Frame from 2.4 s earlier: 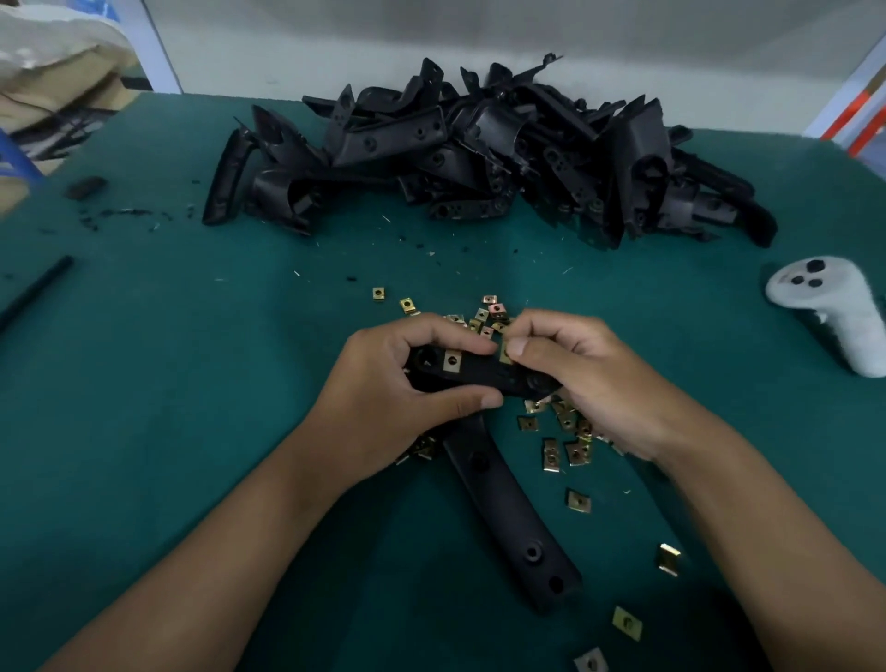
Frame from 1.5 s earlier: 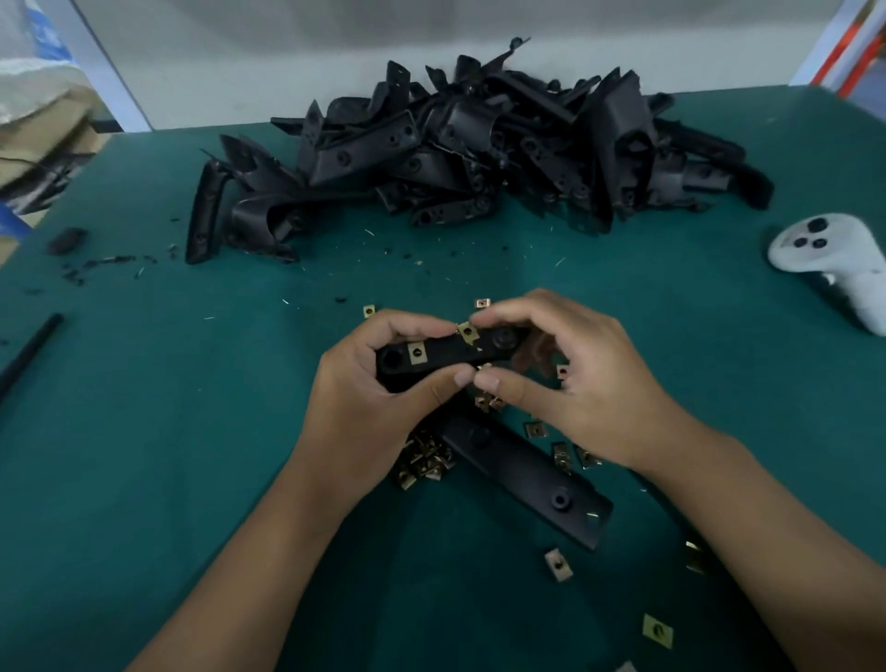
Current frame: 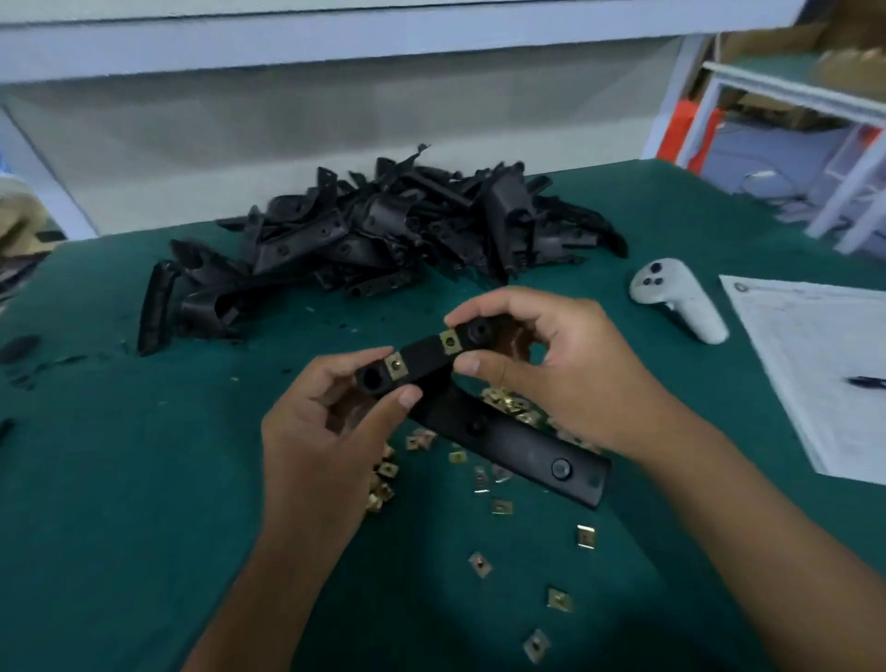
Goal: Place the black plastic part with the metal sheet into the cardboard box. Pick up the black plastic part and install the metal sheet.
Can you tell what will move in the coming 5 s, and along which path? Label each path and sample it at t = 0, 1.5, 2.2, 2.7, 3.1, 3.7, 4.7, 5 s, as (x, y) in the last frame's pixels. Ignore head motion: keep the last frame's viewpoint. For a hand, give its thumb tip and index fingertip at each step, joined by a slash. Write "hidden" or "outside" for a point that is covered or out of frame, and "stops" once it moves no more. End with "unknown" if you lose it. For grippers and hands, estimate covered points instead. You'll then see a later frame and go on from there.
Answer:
black angled plastic part: (507, 208) (507, 208) (511, 202) (351, 410) (407, 474) (443, 479) (452, 489) (456, 493)
small brass metal clip: hidden hidden hidden hidden hidden (465, 366) (433, 409) (428, 415)
left hand: (415, 391)/(398, 361) (337, 394)/(370, 393) (332, 390)/(359, 387) (323, 387)/(310, 379) (405, 414)/(387, 388) (440, 445)/(426, 406) (457, 458)/(414, 423) (462, 455)/(415, 423)
right hand: (457, 355)/(449, 322) (508, 326)/(513, 304) (529, 260)/(540, 232) (453, 387)/(429, 369) (469, 414)/(465, 404) (468, 372)/(456, 350) (443, 406)/(424, 397) (439, 412)/(420, 401)

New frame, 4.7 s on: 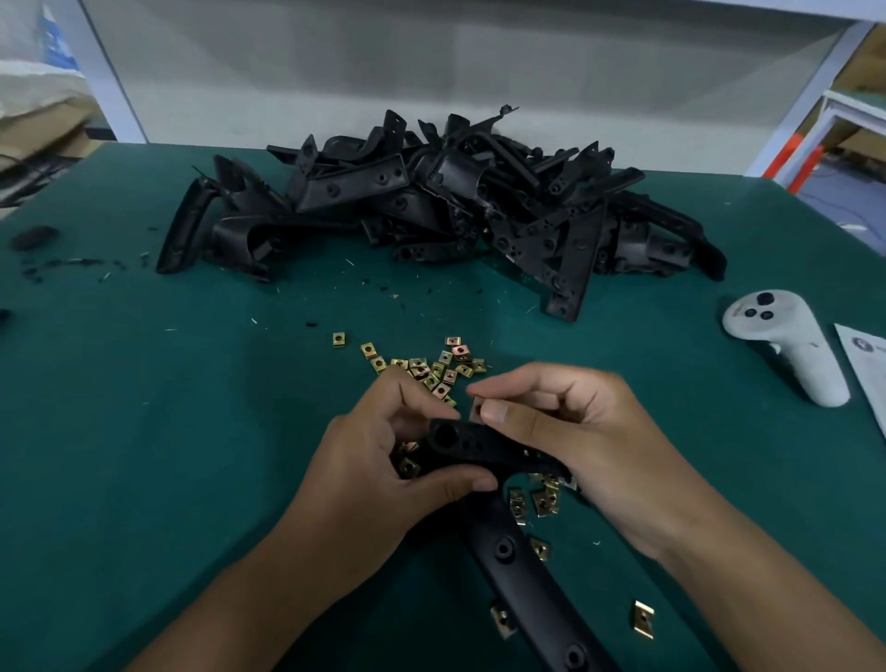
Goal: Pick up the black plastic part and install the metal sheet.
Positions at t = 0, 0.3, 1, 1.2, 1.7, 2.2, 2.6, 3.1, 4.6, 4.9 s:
black angled plastic part: (491, 524) (493, 531) (495, 537) (496, 539) (501, 543) (483, 523) (487, 499) (491, 482) (471, 521) (469, 527)
small brass metal clip: (478, 409) (470, 416) (473, 420) (472, 422) (475, 429) (469, 429) (465, 413) (446, 396) (432, 428) (430, 429)
small brass metal clip: hidden hidden hidden hidden hidden hidden hidden hidden (511, 397) (499, 415)
left hand: (501, 482)/(449, 421) (506, 477)/(452, 422) (505, 481)/(457, 429) (507, 485)/(449, 429) (509, 493)/(452, 433) (496, 464)/(452, 393) (484, 431)/(464, 395) (456, 427)/(449, 392) (496, 476)/(477, 418) (492, 473)/(476, 421)
right hand: (492, 409)/(468, 392) (486, 415)/(462, 395) (484, 418)/(465, 413) (476, 422)/(463, 414) (478, 423)/(472, 424) (479, 444)/(458, 417) (481, 435)/(469, 397) (528, 404)/(516, 390) (517, 385)/(523, 348) (506, 401)/(508, 362)

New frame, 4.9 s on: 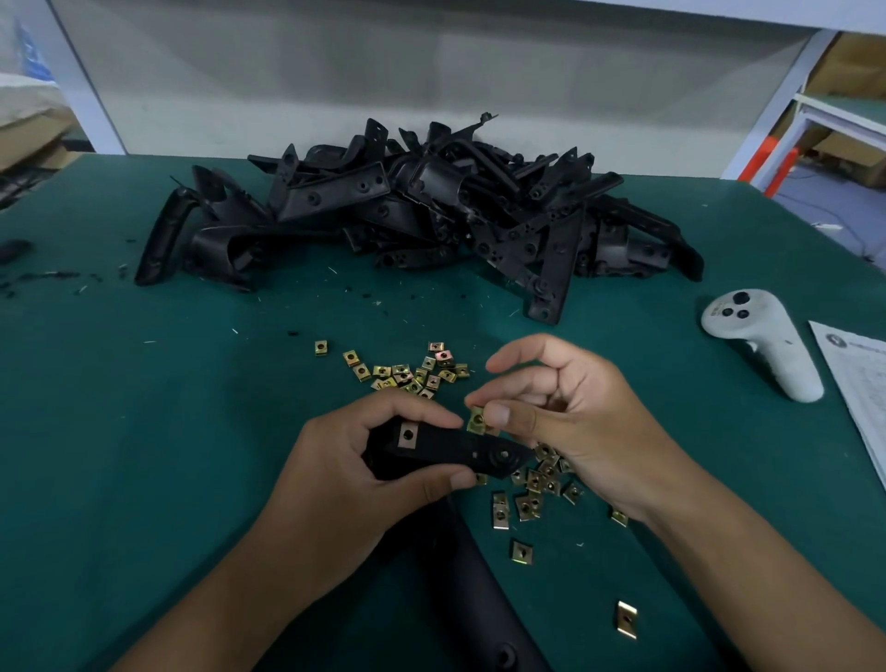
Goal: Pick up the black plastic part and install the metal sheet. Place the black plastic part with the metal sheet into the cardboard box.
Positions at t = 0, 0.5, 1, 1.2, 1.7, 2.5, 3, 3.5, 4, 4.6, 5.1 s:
black angled plastic part: (443, 533) (440, 539) (437, 548) (439, 547) (428, 518) (427, 504) (439, 493) (509, 452) outside hidden hidden
small brass metal clip: (408, 435) (409, 438) (407, 443) (412, 443) (386, 424) (377, 414) (389, 409) (437, 370) outside hidden hidden
small brass metal clip: (478, 420) (471, 426) (467, 430) (471, 435) (445, 408) (436, 409) (446, 400) (504, 354) hidden hidden hidden
left hand: (470, 478)/(454, 426) (472, 485)/(457, 427) (473, 480)/(455, 428) (479, 483)/(465, 419) (461, 456)/(438, 389) (439, 433)/(434, 394) (438, 429)/(416, 365) (412, 421)/(423, 382) outside (666, 512)/(666, 520) (343, 387)/(386, 398)
right hand: (484, 405)/(486, 366) (481, 417)/(487, 385) (472, 427)/(488, 400) (477, 425)/(493, 408) (463, 422)/(470, 375) (447, 436)/(448, 379) (463, 425)/(452, 387) (513, 364)/(506, 338) unknown

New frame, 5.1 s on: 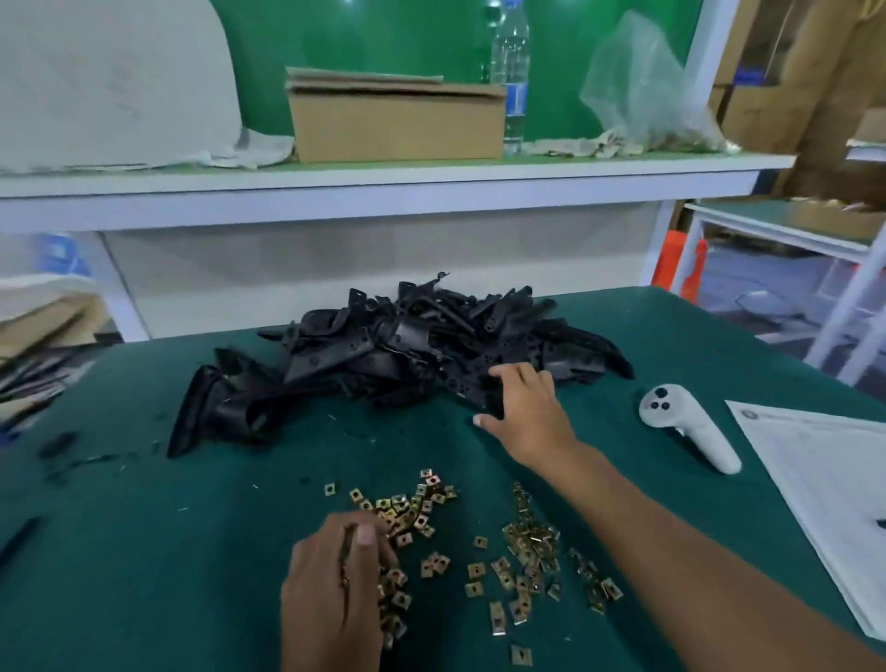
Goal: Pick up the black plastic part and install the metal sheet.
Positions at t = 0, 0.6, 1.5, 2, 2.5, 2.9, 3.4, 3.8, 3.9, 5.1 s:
black angled plastic part: (478, 377) (479, 432) (314, 578) (332, 586) (409, 578) (436, 609) (437, 632) stops
small brass metal clip: hidden hidden hidden hidden (456, 507) (466, 473) (455, 484) (442, 515) (443, 518) (447, 533)
left hand: (358, 525)/(389, 529) (330, 514)/(364, 506) (271, 473)/(316, 496) (340, 496)/(383, 473) (379, 515)/(403, 498) (436, 547)/(430, 533) (471, 572)/(432, 529) (479, 589)/(445, 538) (467, 586)/(435, 540) (464, 583)/(431, 529)
right hand: (475, 411)/(491, 372) (511, 391)/(503, 424) (429, 576)/(416, 516) (431, 554)/(431, 537) (459, 499)/(447, 497) (469, 471)/(462, 470) (462, 480)/(446, 474) (450, 510)/(444, 508) (452, 510)/(445, 510) (451, 526)/(446, 531)

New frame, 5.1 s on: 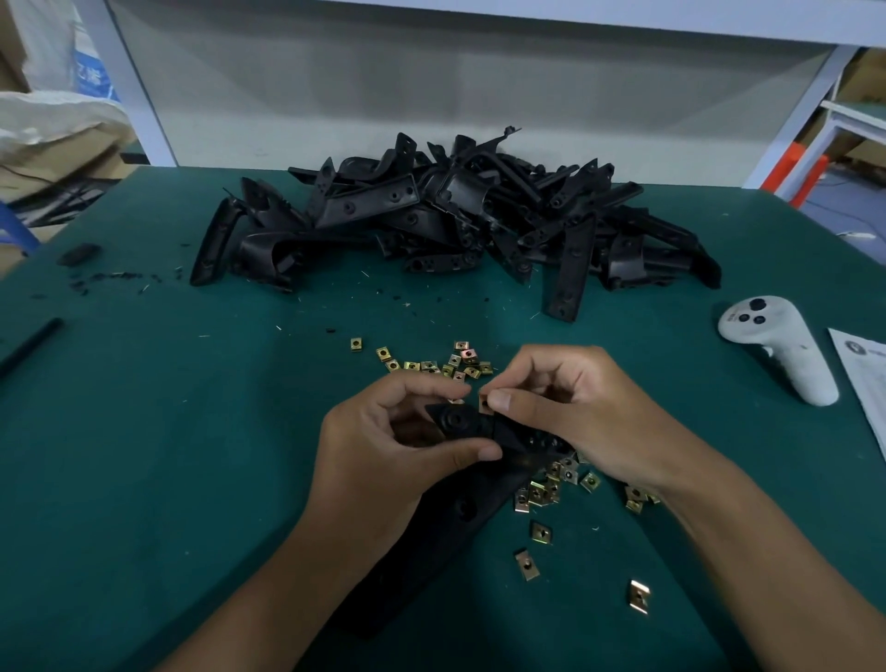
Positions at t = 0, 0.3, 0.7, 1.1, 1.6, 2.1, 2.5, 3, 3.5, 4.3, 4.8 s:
black angled plastic part: (464, 499) (451, 484) (448, 476) (453, 484) (466, 481) (480, 476) (477, 475) (475, 489) (445, 473) (447, 482) (449, 483)
small brass metal clip: (487, 403) (472, 386) (464, 380) (467, 408) (474, 411) (478, 413) (476, 412) (472, 425) (432, 394) (438, 403) (442, 404)
small brass metal clip: hidden hidden hidden hidden hidden hidden hidden hidden (501, 356) (503, 366) (497, 384)
left hand: (503, 456)/(471, 394) (486, 433)/(474, 367) (481, 418)/(462, 361) (484, 430)/(465, 393) (492, 446)/(477, 399) (502, 446)/(480, 400) (496, 442)/(480, 403) (511, 465)/(497, 406) (482, 432)/(449, 386) (493, 435)/(450, 383) (495, 436)/(458, 384)
right hand: (494, 396)/(485, 402) (485, 397)/(471, 373) (481, 403)/(466, 372) (480, 400)/(466, 390) (509, 358)/(487, 361) (485, 392)/(466, 366) (482, 390)/(466, 376) (475, 410)/(459, 381) (498, 361)/(493, 340) (507, 368)/(502, 328) (495, 384)/(492, 363)

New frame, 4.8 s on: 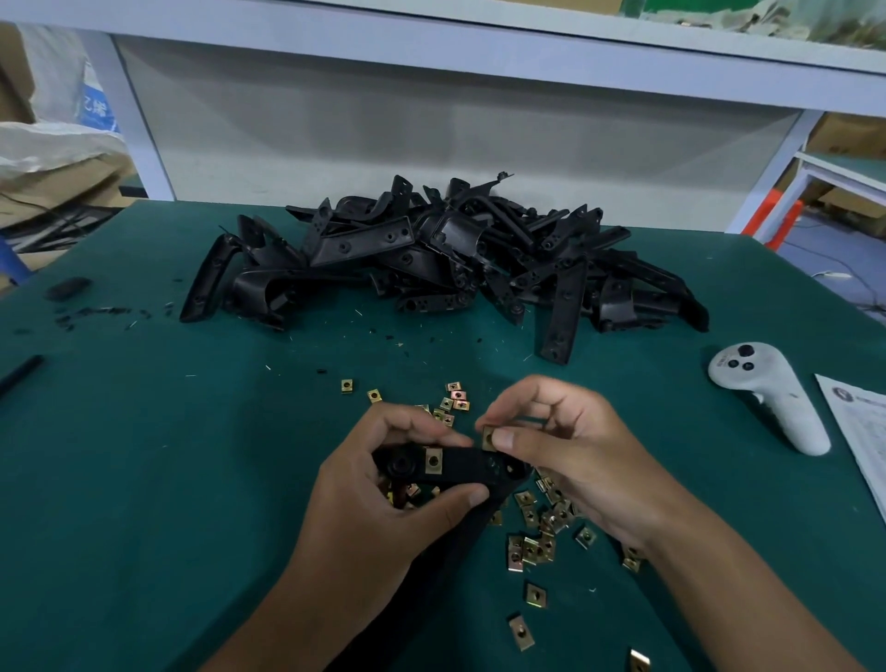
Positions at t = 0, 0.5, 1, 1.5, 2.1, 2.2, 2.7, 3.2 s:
black angled plastic part: (440, 547) (438, 549) (429, 547) (428, 554) (430, 563) (431, 561) (409, 534) (411, 534)
small brass metal clip: (433, 460) (433, 461) (430, 457) (433, 464) (440, 470) (440, 468) (405, 438) (405, 439)
small brass metal clip: (490, 438) (488, 440) (488, 439) (490, 452) (498, 456) (499, 457) (461, 425) (464, 438)
left hand: (488, 495)/(451, 438) (482, 492)/(449, 438) (483, 492)/(448, 430) (484, 496)/(452, 433) (489, 502)/(450, 436) (486, 500)/(448, 442) (454, 456)/(413, 406) (454, 456)/(411, 419)
right hand: (488, 437)/(486, 416) (487, 441)/(490, 425) (492, 445)/(496, 430) (486, 456)/(487, 447) (501, 458)/(501, 456) (503, 460)/(503, 457) (473, 479)/(458, 414) (467, 463)/(469, 420)

